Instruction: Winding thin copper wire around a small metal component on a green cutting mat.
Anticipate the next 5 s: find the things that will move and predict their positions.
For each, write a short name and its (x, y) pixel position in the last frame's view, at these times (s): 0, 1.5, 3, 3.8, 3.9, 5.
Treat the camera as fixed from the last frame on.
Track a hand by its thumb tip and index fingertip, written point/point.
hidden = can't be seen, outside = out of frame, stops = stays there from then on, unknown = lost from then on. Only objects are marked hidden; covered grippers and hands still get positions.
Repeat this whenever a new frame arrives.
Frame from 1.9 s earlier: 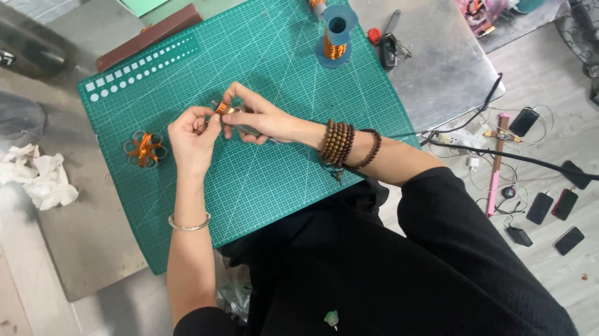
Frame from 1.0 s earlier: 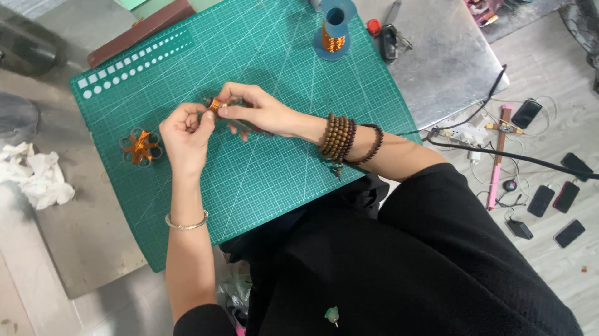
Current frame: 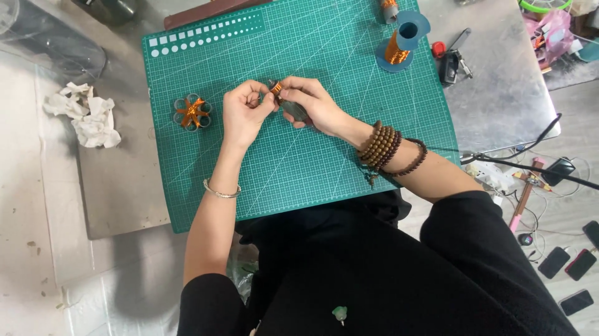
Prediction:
left hand: (271, 94)/(273, 95) (271, 95)/(270, 94) (274, 100)/(275, 97) (276, 95)/(280, 89) (277, 96)/(282, 85) (276, 92)/(273, 88)
right hand: (280, 91)/(273, 100) (287, 87)/(281, 102) (287, 83)/(293, 120) (282, 82)/(279, 101) stops

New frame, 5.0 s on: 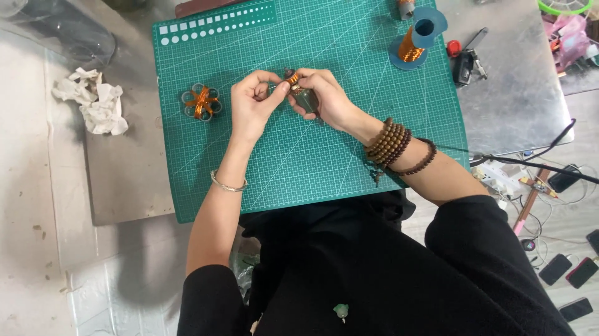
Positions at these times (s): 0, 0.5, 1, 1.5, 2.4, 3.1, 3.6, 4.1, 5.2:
right hand: (299, 83)/(288, 92) (297, 83)/(289, 95) (298, 84)/(290, 96) (298, 84)/(289, 97) (302, 81)/(289, 97) (289, 83)/(290, 83) (300, 87)/(302, 87) (299, 88)/(294, 78) (299, 85)/(301, 85)

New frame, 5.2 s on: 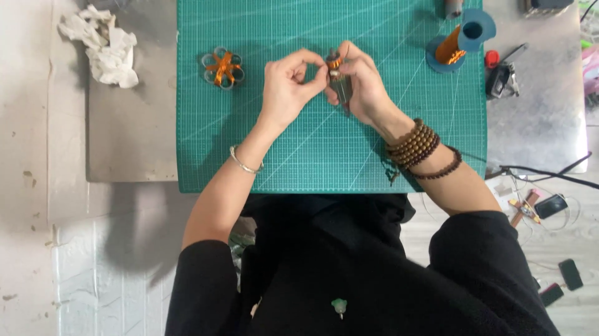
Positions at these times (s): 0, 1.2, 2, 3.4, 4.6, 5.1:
left hand: (326, 69)/(325, 73) (321, 63)/(318, 69) stops
right hand: (337, 68)/(338, 69) (324, 68)/(320, 69) (328, 65)/(336, 61) (332, 58)/(320, 56) (324, 72)/(333, 70) (327, 73)/(325, 67)

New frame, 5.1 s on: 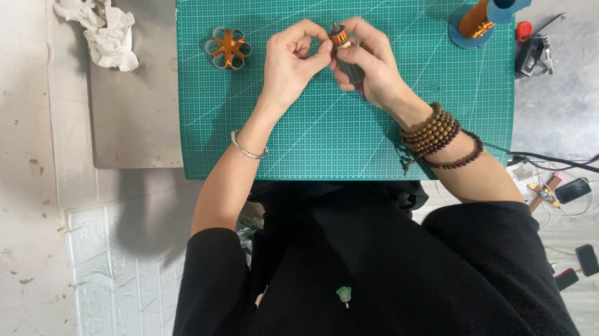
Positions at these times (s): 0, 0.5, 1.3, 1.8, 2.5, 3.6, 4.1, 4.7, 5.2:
right hand: (336, 50)/(334, 44) (335, 46)/(344, 43) (350, 48)/(352, 45) (351, 49)/(346, 34) (338, 43)/(333, 42) (337, 44)/(341, 47) (335, 53)/(350, 39) (344, 46)/(342, 47) (332, 55)/(347, 41)

